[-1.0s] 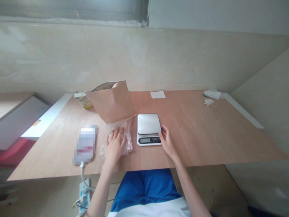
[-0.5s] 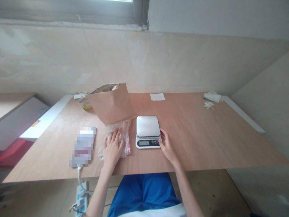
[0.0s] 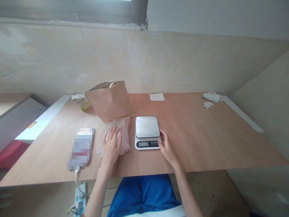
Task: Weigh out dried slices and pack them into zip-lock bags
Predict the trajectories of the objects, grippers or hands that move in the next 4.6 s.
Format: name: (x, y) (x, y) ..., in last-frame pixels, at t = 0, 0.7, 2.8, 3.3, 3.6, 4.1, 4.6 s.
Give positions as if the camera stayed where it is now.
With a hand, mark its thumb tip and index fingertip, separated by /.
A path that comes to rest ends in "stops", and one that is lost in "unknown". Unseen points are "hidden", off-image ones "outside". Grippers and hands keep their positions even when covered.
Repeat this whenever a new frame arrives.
brown paper pouch: (111, 102) (111, 102) (110, 102) (110, 103) (109, 105) (107, 108) (108, 109)
left hand: (120, 136)/(121, 129) (113, 128)/(112, 122) (119, 119)/(102, 115) (120, 120)/(103, 116) (119, 121)/(103, 117) stops
right hand: (158, 140)/(160, 129) (159, 142)/(159, 129) (166, 138)/(164, 132) (165, 132)/(161, 127) (126, 95)/(116, 88) (106, 99)/(110, 102) (109, 95)/(114, 100)

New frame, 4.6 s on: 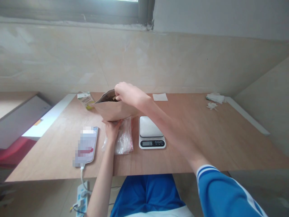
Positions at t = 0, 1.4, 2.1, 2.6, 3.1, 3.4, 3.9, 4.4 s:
brown paper pouch: (113, 108) (115, 112) (114, 112) (117, 114) (120, 113) (120, 109) (120, 109) (117, 111)
bunch of tan dried slices with dark edges: (117, 98) (152, 128) stops
bunch of pale dried slices: hidden hidden hidden hidden (153, 110) (161, 120) (157, 125) (157, 122)
left hand: (123, 119)/(106, 117) (121, 120)/(114, 118) (119, 120)/(113, 115) (119, 121)/(116, 114) (121, 121)/(116, 117) (121, 120)/(113, 119) stops
right hand: (116, 93)/(120, 99) (123, 108)/(122, 112) (111, 111)/(121, 107) (106, 120)/(116, 112) (151, 111)/(147, 104) (160, 119)/(162, 119) (156, 122)/(155, 118) (129, 107)/(121, 106)

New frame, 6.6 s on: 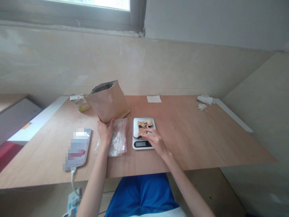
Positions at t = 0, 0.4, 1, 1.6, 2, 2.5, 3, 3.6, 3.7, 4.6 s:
clear zip-lock bag with red seal: hidden (113, 148) (114, 147) (113, 148) (112, 143) (121, 137) (124, 131) (124, 124) (125, 124) (126, 126)
right hand: (146, 136)/(140, 135) (151, 136)/(142, 132) (120, 158)/(116, 150) (126, 159)/(118, 161) (120, 149)/(119, 144) (130, 135)/(128, 137) (154, 129)/(149, 127) (147, 130)/(140, 126) (146, 129)/(140, 125) (144, 121)/(143, 117)

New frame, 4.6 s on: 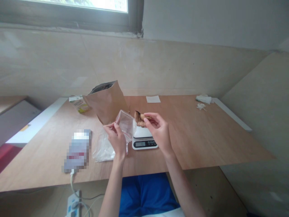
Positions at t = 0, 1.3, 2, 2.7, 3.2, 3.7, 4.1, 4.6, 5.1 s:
clear zip-lock bag with red seal: (126, 126) (124, 128) (124, 129) (124, 130) (127, 133) (128, 132) (126, 129) (134, 134) (134, 141)
bunch of tan dried slices with dark edges: (140, 119) (127, 134) (127, 134) (126, 135) (129, 136) (130, 135) (130, 129) (137, 137) (139, 144)
bunch of pale dried slices: (148, 122) (148, 122) (144, 119) (123, 124) (122, 125) (121, 127) (119, 128) (125, 133) (124, 141)
right hand: (143, 120)/(142, 117) (124, 119)/(123, 110) (143, 122)/(143, 116) (125, 119)/(123, 119) (124, 125)/(119, 125) (125, 125)/(124, 125) (129, 138)/(137, 120) (145, 130)/(138, 129) (144, 135)/(139, 135)

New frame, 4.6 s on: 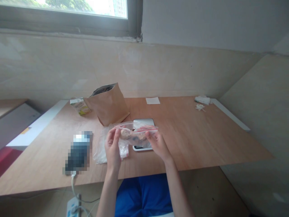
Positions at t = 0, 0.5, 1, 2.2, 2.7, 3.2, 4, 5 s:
clear zip-lock bag with red seal: (135, 135) (135, 142) (138, 138) (143, 139) (142, 140) (142, 139) (142, 140) (142, 131)
bunch of tan dried slices with dark edges: (138, 137) (139, 145) (140, 139) (146, 141) (145, 141) (145, 142) (145, 142) (145, 133)
bunch of pale dried slices: (126, 134) (125, 142) (126, 139) (131, 140) (130, 141) (131, 142) (131, 142) hidden
left hand: (119, 129)/(121, 127) (117, 131)/(118, 135) (118, 131)/(119, 134) (123, 134)/(125, 133) (124, 134)/(124, 135) (127, 135)/(127, 134) (127, 135)/(129, 135) (132, 126)/(132, 125)
right hand: (145, 131)/(139, 130) (144, 135)/(139, 136) (154, 132)/(147, 132) (165, 130)/(158, 134) (163, 131)/(157, 133) (156, 132)/(155, 133) (156, 133)/(154, 133) (152, 125)/(151, 124)

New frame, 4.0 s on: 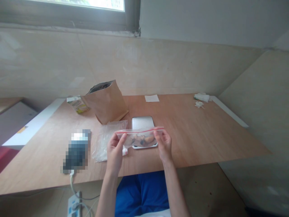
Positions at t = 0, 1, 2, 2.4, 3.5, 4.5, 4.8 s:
clear zip-lock bag with red seal: (140, 138) (141, 129) (141, 133) (141, 135) (139, 134) (141, 138) (171, 117)
bunch of tan dried slices with dark edges: (144, 140) (143, 131) (143, 136) (143, 136) (143, 136) (145, 139) (173, 121)
bunch of pale dried slices: (129, 140) hidden hidden hidden hidden (131, 139) (163, 115)
left hand: (125, 133)/(127, 133) (130, 124)/(130, 122) (136, 130)/(136, 130) (136, 131)/(136, 131) (139, 130)/(138, 130) (120, 125)/(136, 128) (105, 129)/(117, 130)
right hand: (154, 131)/(153, 130) (151, 123)/(150, 121) (146, 128)/(146, 127) (146, 128)/(146, 129) (141, 129)/(140, 129) (160, 123)/(150, 130) (186, 105)/(180, 113)

